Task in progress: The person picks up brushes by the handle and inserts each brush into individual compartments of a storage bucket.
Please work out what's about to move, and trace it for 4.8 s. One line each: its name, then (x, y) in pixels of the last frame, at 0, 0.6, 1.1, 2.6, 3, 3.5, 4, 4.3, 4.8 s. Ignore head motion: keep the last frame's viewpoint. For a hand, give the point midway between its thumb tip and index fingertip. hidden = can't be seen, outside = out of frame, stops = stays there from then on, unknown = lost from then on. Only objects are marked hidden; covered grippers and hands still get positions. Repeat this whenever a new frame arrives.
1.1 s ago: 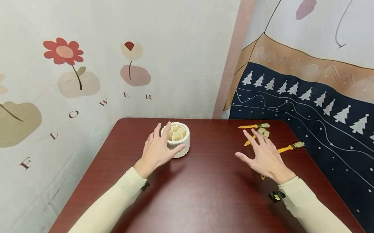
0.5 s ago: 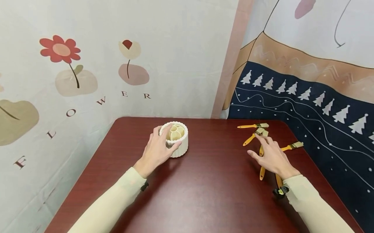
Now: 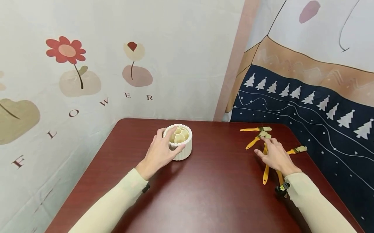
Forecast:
white ribbed storage bucket: (179, 142) (184, 144) (193, 149) (201, 154) stops
yellow-handled paintbrush: (265, 149) (265, 149) (265, 149) (265, 143) (264, 138) (258, 136) (247, 136) (240, 135) (230, 136)
left hand: (176, 136) (181, 140) (190, 145) (198, 151) stops
right hand: (254, 144) (254, 141) (256, 139) (262, 141) (262, 131) (254, 127) (243, 128) (236, 128) (225, 131)

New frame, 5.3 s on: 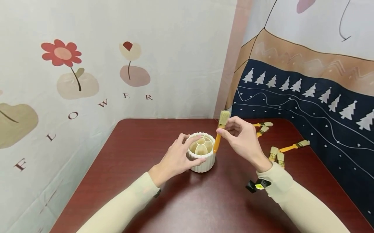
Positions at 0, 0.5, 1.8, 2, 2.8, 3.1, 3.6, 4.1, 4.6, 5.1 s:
yellow-handled paintbrush: (220, 133) (211, 133) (202, 145) (201, 146) (199, 148) (198, 149) (196, 150) (197, 149) (193, 149) (193, 149)
right hand: (215, 129) (207, 131) (197, 147) (197, 150) (196, 153) (195, 153) (194, 153) (198, 151) (210, 150) (222, 149)

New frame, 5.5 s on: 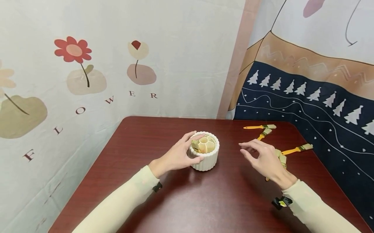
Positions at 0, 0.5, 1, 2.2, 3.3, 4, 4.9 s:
yellow-handled paintbrush: (283, 165) (283, 165) (283, 165) (282, 173) (283, 164) (278, 158) (260, 149)
right hand: (236, 150) (246, 150) (259, 147) (278, 164) (279, 153) (270, 146) (250, 143)

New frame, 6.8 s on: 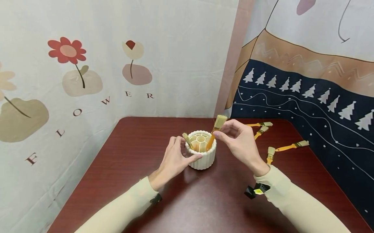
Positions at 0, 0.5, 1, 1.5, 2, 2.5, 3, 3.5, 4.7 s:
yellow-handled paintbrush: (215, 134) (209, 138) (205, 142) (204, 145) (203, 147) (202, 148) (201, 147) (193, 145) (193, 145)
right hand: (212, 133) (205, 137) (201, 143) (199, 149) (198, 152) (199, 152) (202, 153) (208, 153) (234, 150)

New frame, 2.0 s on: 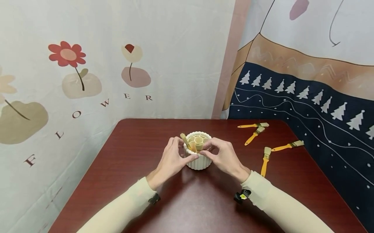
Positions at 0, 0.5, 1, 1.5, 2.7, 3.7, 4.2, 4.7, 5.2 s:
yellow-handled paintbrush: (200, 148) (200, 147) (198, 147) (190, 145) stops
right hand: (196, 152) (197, 153) (199, 153) (206, 153) (231, 150) (263, 154) (260, 156) stops

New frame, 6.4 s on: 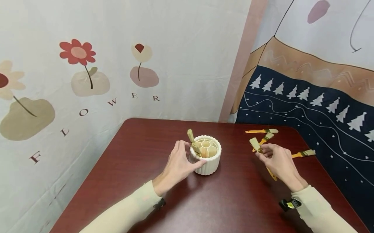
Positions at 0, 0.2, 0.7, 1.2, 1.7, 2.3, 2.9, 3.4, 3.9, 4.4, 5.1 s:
yellow-handled paintbrush: (263, 159) (259, 157) (251, 154) (243, 150) (238, 146) (230, 142) (224, 138) (218, 138) (216, 145) (215, 151) (214, 154)
right hand: (254, 152) (251, 151) (243, 148) (236, 144) (231, 142) (224, 139) (219, 136) (213, 136) (212, 146) (210, 155) (209, 155)

